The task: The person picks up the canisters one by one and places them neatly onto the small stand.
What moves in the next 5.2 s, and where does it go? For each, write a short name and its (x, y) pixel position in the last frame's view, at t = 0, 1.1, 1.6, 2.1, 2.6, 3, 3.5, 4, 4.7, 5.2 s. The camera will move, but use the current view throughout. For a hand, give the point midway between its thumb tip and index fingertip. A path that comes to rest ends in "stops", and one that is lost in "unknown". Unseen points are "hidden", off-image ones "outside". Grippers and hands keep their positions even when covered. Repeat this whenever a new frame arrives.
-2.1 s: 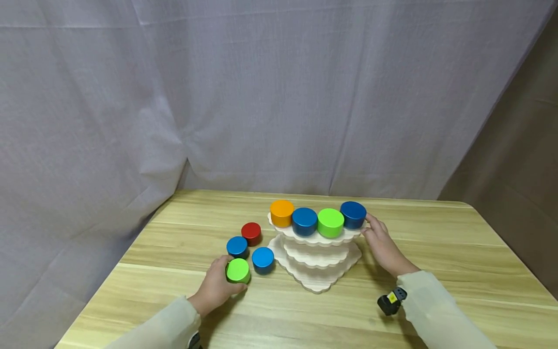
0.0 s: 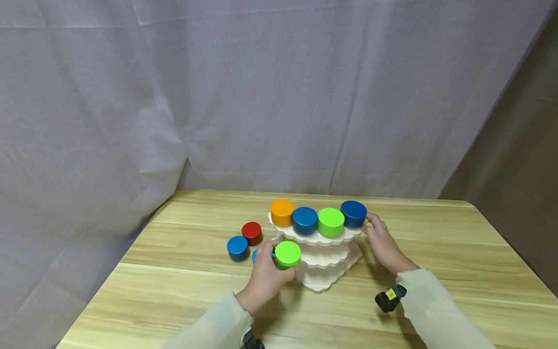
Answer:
green round canister: (288, 256) (295, 250) (300, 248) stops
left hand: (299, 256) (304, 249) (308, 250) (302, 250) (280, 245) (258, 236) (250, 238) (248, 240) (249, 247) (250, 248)

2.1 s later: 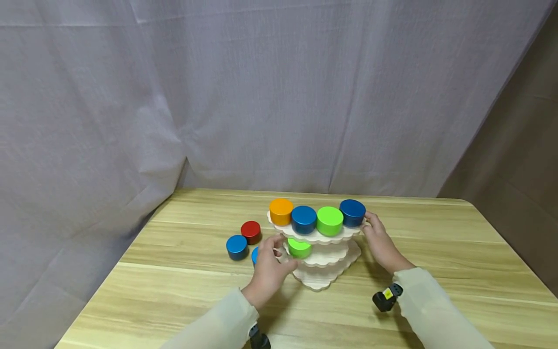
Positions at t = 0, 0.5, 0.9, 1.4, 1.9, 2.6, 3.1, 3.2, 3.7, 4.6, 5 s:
blue round canister: (237, 247) (237, 247) (237, 247) (237, 247) (237, 247) (236, 247) (236, 247) (236, 247) (233, 244) (250, 242) (266, 254)
left hand: (301, 249) (279, 244) (258, 235) (249, 237) (247, 239) (248, 246) (249, 247) (250, 247) (245, 244) (263, 241) (279, 254)

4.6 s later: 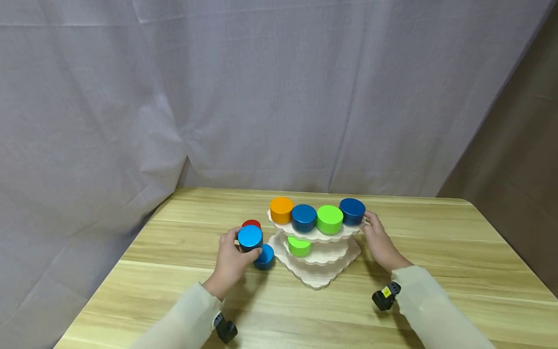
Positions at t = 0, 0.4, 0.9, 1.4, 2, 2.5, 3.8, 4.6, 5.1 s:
blue round canister: (250, 239) (266, 250) (287, 262) (304, 267) (319, 264) (324, 261) (330, 252) stops
left hand: (263, 240) (279, 252) (299, 263) (318, 269) (333, 264) (337, 261) (337, 253) (339, 251) (338, 258)

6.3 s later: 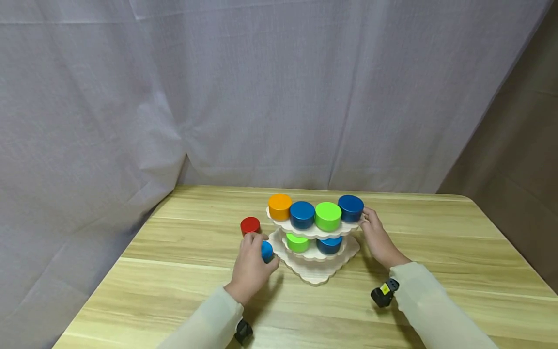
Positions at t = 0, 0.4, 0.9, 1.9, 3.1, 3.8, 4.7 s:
blue round canister: (266, 252) (266, 252) (262, 253) (261, 251) (277, 250) (282, 248) (283, 250)
left hand: (282, 248) (277, 246) (273, 249) (273, 253) (288, 252) (295, 250) (283, 245)

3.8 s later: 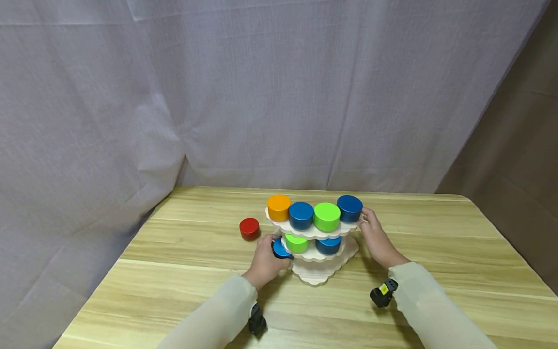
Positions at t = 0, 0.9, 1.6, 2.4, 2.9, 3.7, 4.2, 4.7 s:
left hand: (295, 250) (282, 246) (263, 230) (261, 222) (261, 225) (261, 226) stops

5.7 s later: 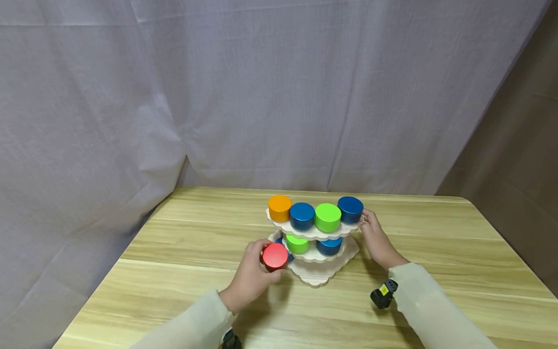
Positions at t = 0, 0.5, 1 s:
red round canister: (275, 257) (294, 274) (303, 279)
left hand: (288, 257) (308, 274) (317, 280)

